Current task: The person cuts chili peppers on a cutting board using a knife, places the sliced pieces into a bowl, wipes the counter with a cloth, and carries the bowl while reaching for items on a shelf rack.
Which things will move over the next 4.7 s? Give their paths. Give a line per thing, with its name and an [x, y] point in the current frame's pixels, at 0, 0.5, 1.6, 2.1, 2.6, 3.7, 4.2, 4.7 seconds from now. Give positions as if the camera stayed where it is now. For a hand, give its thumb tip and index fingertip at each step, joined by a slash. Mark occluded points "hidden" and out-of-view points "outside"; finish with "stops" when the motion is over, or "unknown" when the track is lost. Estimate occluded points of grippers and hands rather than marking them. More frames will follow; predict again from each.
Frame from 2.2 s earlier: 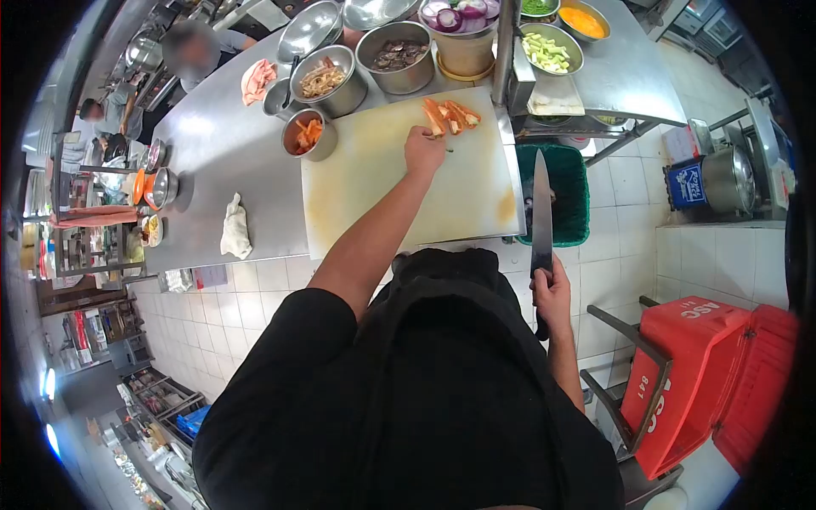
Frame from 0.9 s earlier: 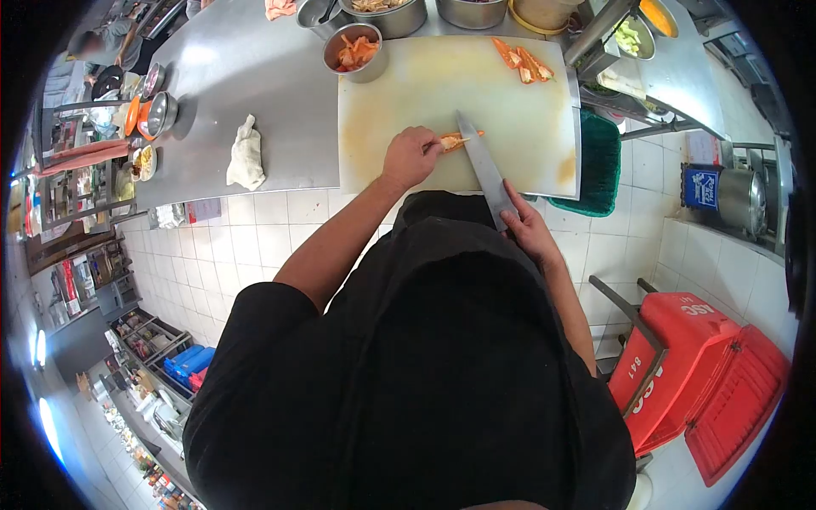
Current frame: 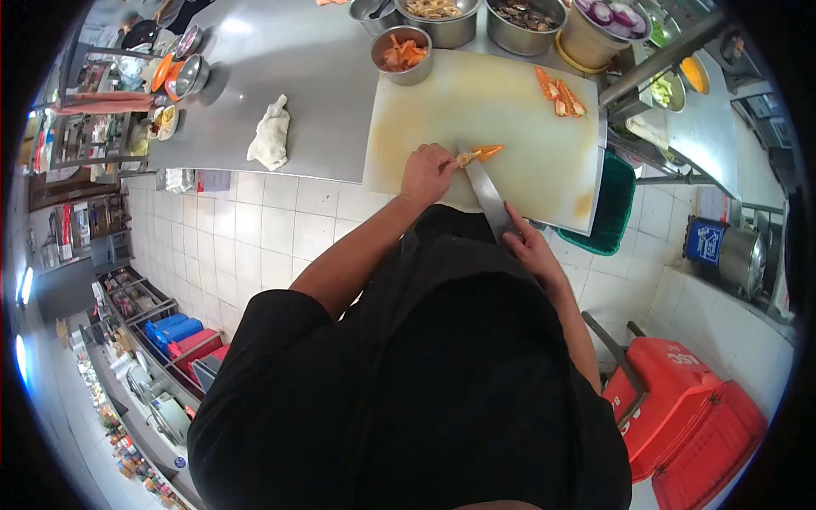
large chef's knife: [491, 201] [487, 198] [562, 223] [543, 204] [555, 209] [482, 179] [475, 161] [468, 171]
orange-red chili pepper strip: [477, 154] [476, 149] [492, 152] [463, 162] [424, 140] [444, 134] stops
left hand: [453, 165]/[449, 164] [453, 160]/[449, 160] [488, 159]/[485, 148] [461, 156]/[462, 152] [424, 137]/[420, 130] [443, 154]/[438, 142] [425, 151]/[430, 139] [422, 151]/[426, 143]
right hand: [506, 239]/[506, 204] [500, 228]/[501, 193] [562, 261]/[575, 231] [546, 252]/[558, 219] [553, 246]/[566, 216] [517, 226]/[496, 186] [511, 207]/[493, 169] [511, 216]/[484, 181]

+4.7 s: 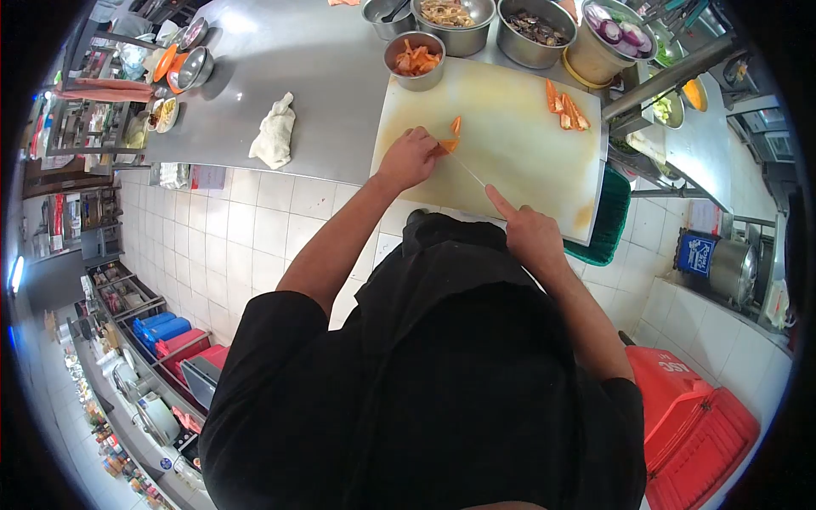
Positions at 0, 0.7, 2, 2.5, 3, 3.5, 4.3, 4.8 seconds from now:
large chef's knife: [477, 178] [500, 185] [438, 182] [470, 203] [588, 256] [568, 199] [629, 248] [566, 218]
white cloth: [274, 135] [274, 135] [278, 127] [296, 103] [348, 156] [296, 129] [291, 138] [291, 138]
orange-red chili pepper strip: [552, 97] [552, 97] [552, 97] [552, 97] [552, 97] [552, 97] [554, 95] [518, 155]
left hand: [430, 157]/[434, 149] [434, 151]/[445, 129] [300, 117]/[291, 96] [319, 98]/[313, 81] [362, 170]/[371, 155] [305, 115]/[299, 102] [563, 114]/[551, 103] [505, 154]/[501, 151]
right hand: [517, 224]/[492, 189] [516, 224]/[512, 186] [460, 227]/[462, 190] [480, 265]/[487, 231] [572, 287]/[597, 265] [569, 242]/[581, 212] [625, 271]/[635, 253] [572, 257]/[576, 228]

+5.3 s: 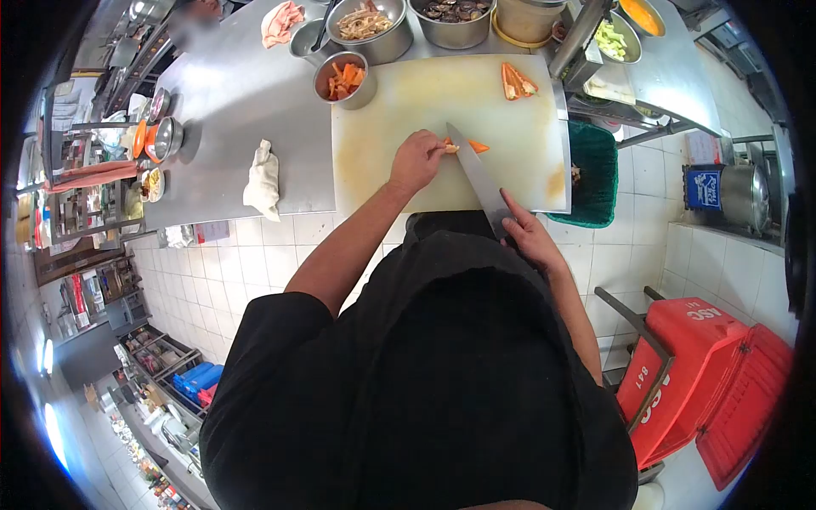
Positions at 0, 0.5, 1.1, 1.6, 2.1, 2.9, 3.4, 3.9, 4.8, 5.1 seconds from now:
large chef's knife: [488, 194] [476, 191] [490, 189] [613, 217] [599, 247] [592, 210] [572, 204] [583, 247] [443, 191] [439, 186]
orange-red chili pepper strip: [467, 147] [465, 142] [456, 140] [470, 122] [514, 128] [527, 108] [389, 158] [395, 154] [404, 150] [404, 147]
left hand: [443, 151]/[441, 148] [440, 151]/[438, 149] [432, 140]/[432, 134] [472, 129]/[474, 116] [511, 114]/[511, 111] [509, 96]/[508, 90] [389, 144]/[389, 135] [395, 171]/[392, 154] [405, 168]/[399, 154] [402, 167]/[398, 148]
right hand: [505, 222]/[503, 190] [490, 222]/[488, 189] [503, 217]/[502, 184] [611, 234]/[623, 212] [579, 263]/[598, 248] [568, 245]/[578, 219] [556, 231]/[558, 223] [555, 268]/[561, 261] [474, 242]/[463, 203] [465, 226]/[456, 189]

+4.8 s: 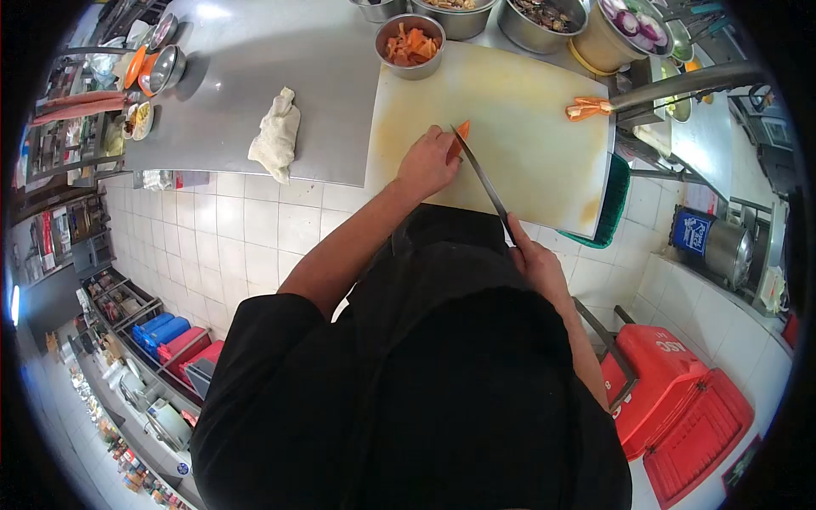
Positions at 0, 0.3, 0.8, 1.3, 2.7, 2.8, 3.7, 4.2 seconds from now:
large chef's knife: [492, 195] [487, 188] [489, 189] [490, 192] [510, 131] [548, 178] [576, 217] [556, 204]
orange-red chili pepper strip: [458, 140] [460, 137] [451, 142] [458, 136] [413, 44] hidden hidden hidden
orange-red chili pepper strip: [585, 112] [585, 112] [585, 112] [585, 112] [585, 112] [585, 112] [550, 154] [540, 154]
left hand: [455, 159]/[451, 143] [452, 158]/[453, 137] [436, 156]/[435, 149] [445, 149]/[441, 147] [404, 54]/[406, 30] [437, 67]/[435, 46] [533, 154]/[528, 148] [529, 152]/[525, 147]
right hand: [512, 252]/[512, 214] [503, 234]/[505, 196] [514, 242]/[510, 204] [518, 248]/[510, 210] [522, 183]/[533, 137] [545, 224]/[566, 190] [573, 259]/[585, 229] [558, 240]/[567, 212]

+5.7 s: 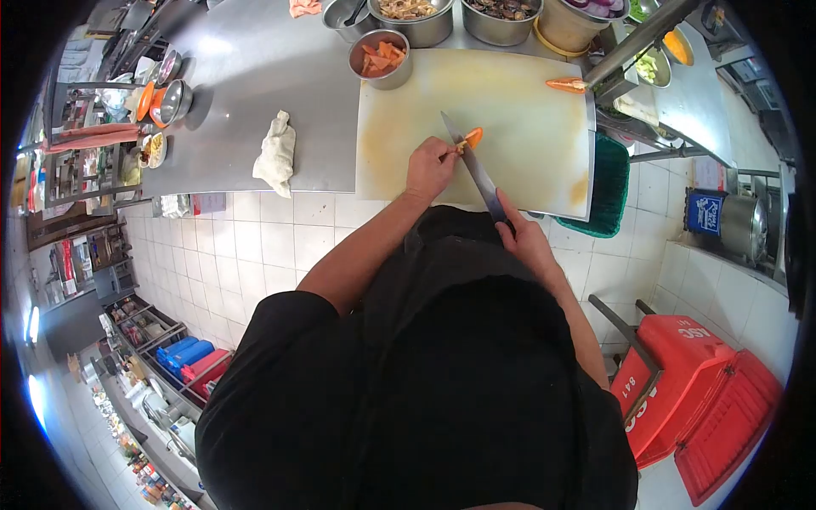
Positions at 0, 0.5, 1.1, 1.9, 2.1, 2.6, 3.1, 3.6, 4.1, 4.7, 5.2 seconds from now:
large chef's knife: [485, 185] [496, 180] [628, 235] [528, 195] [522, 200] [522, 199] [519, 198] [511, 197] [506, 186] [504, 182] [439, 91]
orange-red chili pepper strip: [469, 140] [487, 157] [493, 157] [490, 151] [491, 149] [491, 149] [491, 148] [484, 152] [493, 144] [492, 140] [387, 57]
left hand: [456, 154]/[454, 151] [461, 147]/[464, 132] [475, 151]/[478, 146] [482, 162]/[479, 152] [483, 161]/[478, 154] [483, 164]/[478, 154] [482, 165]/[478, 152] [469, 164]/[469, 150] [471, 161]/[472, 146] [484, 149]/[497, 126] [386, 65]/[385, 40]
right hand: [501, 229]/[501, 192] [508, 220]/[512, 185] [607, 259]/[624, 242] [540, 246]/[550, 208] [536, 252]/[541, 213] [537, 255]/[540, 215] [533, 251]/[536, 212] [536, 249]/[532, 212] [525, 228]/[525, 194] [510, 225]/[518, 193] [463, 133]/[459, 91]

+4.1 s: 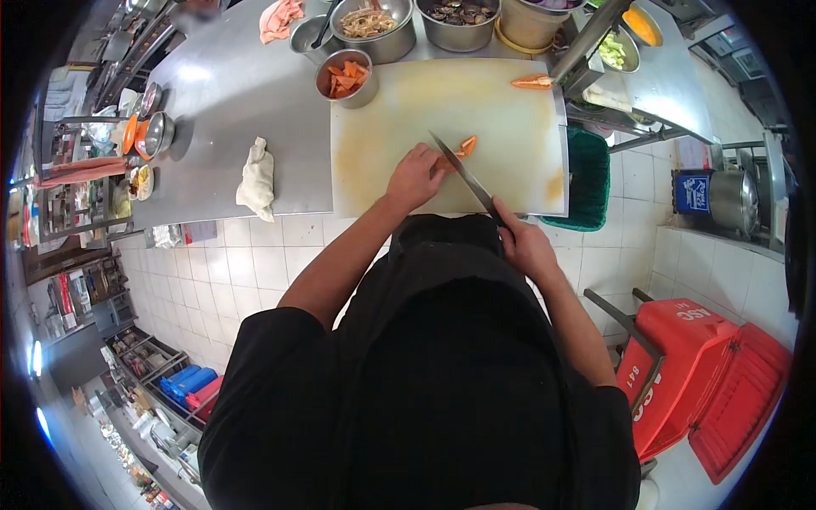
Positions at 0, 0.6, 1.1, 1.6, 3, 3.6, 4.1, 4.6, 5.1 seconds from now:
large chef's knife: [478, 191] [477, 187] [400, 105] [532, 199] [557, 207] [537, 194] [512, 186] [491, 181] [509, 183]
orange-red chili pepper strip: [462, 150] [460, 146] [346, 78] hidden hidden hidden hidden hidden hidden
orange-red chili pepper strip: [532, 83] [532, 83] [532, 83] [532, 83] [522, 125] [504, 142] [501, 143] [480, 137] [484, 134]
left hand: [443, 170]/[442, 155] [454, 156]/[464, 132] [349, 85]/[346, 60] [446, 97]/[441, 81] [504, 122]/[505, 120] [491, 139]/[488, 137] [482, 143]/[477, 139] [461, 150]/[458, 151] [456, 137]/[456, 124]
right hand: [502, 230]/[498, 196] [486, 229]/[492, 196] [427, 144]/[419, 102] [532, 239]/[548, 206] [558, 243]/[570, 214] [541, 226]/[550, 196] [518, 218]/[525, 187] [509, 215]/[506, 182] [517, 218]/[523, 186]

